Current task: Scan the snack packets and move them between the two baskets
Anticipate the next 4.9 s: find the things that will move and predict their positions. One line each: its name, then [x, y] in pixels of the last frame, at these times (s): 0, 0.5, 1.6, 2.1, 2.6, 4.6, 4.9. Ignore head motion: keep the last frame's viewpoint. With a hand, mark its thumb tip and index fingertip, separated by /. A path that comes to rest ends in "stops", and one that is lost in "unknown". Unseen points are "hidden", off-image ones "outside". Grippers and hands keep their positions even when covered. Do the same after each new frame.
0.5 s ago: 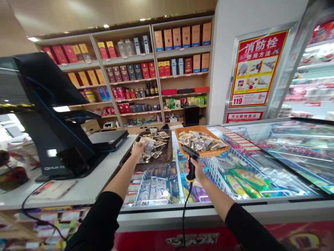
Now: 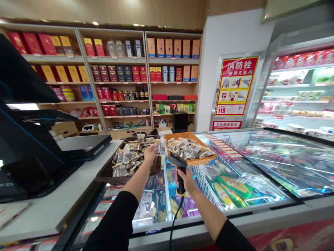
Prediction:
black handheld barcode scanner: [180, 170] [176, 168] [198, 160] [179, 168] [178, 168] [202, 161] [201, 161]
small clear snack packet: hidden hidden hidden [127, 150] [134, 152] hidden hidden
right hand: [177, 169]/[176, 171] [173, 170]/[174, 175] [197, 158]/[196, 162] [177, 167]/[175, 168] [176, 168]/[175, 169] [202, 160]/[200, 165] [199, 161]/[196, 165]

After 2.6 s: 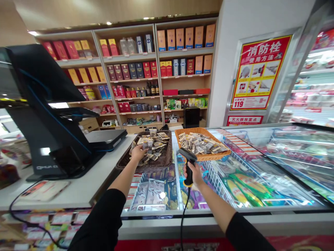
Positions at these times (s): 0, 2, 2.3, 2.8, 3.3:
black handheld barcode scanner: [188, 162] [214, 157] [213, 157] [190, 159] [192, 162]
left hand: [149, 150]/[145, 150] [203, 142]/[202, 142] [193, 136]/[194, 134] [147, 151]/[142, 150] unknown
right hand: [187, 162]/[186, 163] [214, 155]/[211, 160] [211, 156]/[208, 161] [188, 158]/[189, 162] [190, 161]/[190, 164]

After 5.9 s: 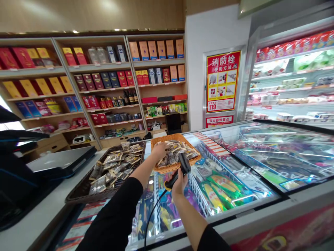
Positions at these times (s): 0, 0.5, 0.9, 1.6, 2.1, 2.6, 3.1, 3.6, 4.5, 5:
black handheld barcode scanner: [181, 168] [166, 175] [165, 176] [153, 179] [149, 180] [151, 180] [187, 166] [183, 165] [163, 174] [153, 177]
small clear snack packet: hidden hidden [128, 169] [133, 162] [133, 160] [133, 161] [158, 139] hidden hidden hidden
left hand: [164, 151]/[170, 146] [121, 170]/[121, 169] [130, 175]/[123, 172] [134, 165]/[132, 160] [134, 164]/[132, 162] [133, 164]/[131, 163] [155, 147]/[162, 139] [156, 152]/[162, 142] [127, 160]/[125, 162] [130, 162]/[126, 162]
right hand: [180, 167]/[178, 172] [163, 176]/[163, 180] [162, 177]/[163, 181] [149, 188]/[152, 192] [147, 188]/[148, 190] [148, 185]/[151, 189] [185, 165]/[184, 167] [182, 164]/[180, 166] [160, 174]/[162, 176] [148, 185]/[150, 187]

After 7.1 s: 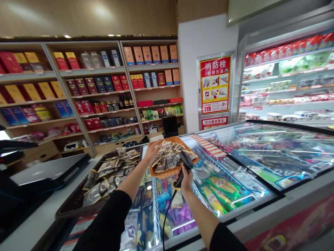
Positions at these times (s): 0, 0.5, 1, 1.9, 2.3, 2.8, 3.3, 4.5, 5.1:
black handheld barcode scanner: [185, 165] [156, 181] [158, 184] [157, 184] [147, 187] [147, 186] [182, 170] [160, 182] [158, 182]
small clear snack packet: hidden hidden [125, 178] [126, 167] [129, 167] [130, 167] [158, 156] hidden hidden
small clear snack packet: hidden hidden hidden hidden hidden hidden hidden [127, 181] [127, 160]
left hand: [160, 146]/[161, 141] [125, 183]/[121, 176] [127, 183]/[121, 181] [129, 170]/[125, 163] [130, 168]/[129, 167] [131, 169]/[131, 166] [155, 163]/[164, 154] [127, 186]/[124, 172] [128, 164]/[128, 171]
right hand: [183, 165]/[182, 166] [153, 183]/[154, 183] [155, 184]/[155, 184] [153, 187]/[154, 187] [144, 196]/[147, 199] [145, 194]/[148, 198] [179, 169]/[180, 172] [158, 184]/[159, 184] [155, 186]/[155, 185]

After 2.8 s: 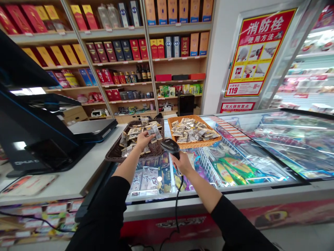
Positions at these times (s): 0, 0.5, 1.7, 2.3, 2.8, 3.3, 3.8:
black handheld barcode scanner: [172, 149] [204, 143] [183, 148] [182, 148] [179, 149] stops
small clear snack packet: [154, 133] [180, 128] hidden hidden hidden hidden hidden
small clear snack packet: hidden hidden [151, 144] [152, 127] [161, 131] stops
left hand: [156, 135]/[154, 133] [177, 134]/[186, 127] [151, 148]/[148, 137] [154, 130]/[152, 136] [162, 134]/[160, 136] stops
right hand: [171, 155]/[172, 158] [202, 141]/[201, 144] [182, 150]/[181, 150] [180, 150]/[178, 150] unknown

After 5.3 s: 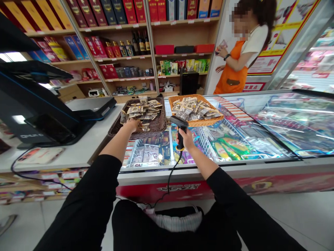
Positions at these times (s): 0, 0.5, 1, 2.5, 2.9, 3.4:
black handheld barcode scanner: [181, 128] [180, 128] [180, 128] [182, 125] [203, 120] [203, 120]
small clear snack packet: hidden hidden [138, 123] [170, 110] hidden hidden
right hand: [179, 128]/[178, 129] [178, 128]/[177, 129] [178, 128]/[177, 129] [179, 129]/[177, 132] [200, 121]/[197, 121] [200, 121]/[198, 124]

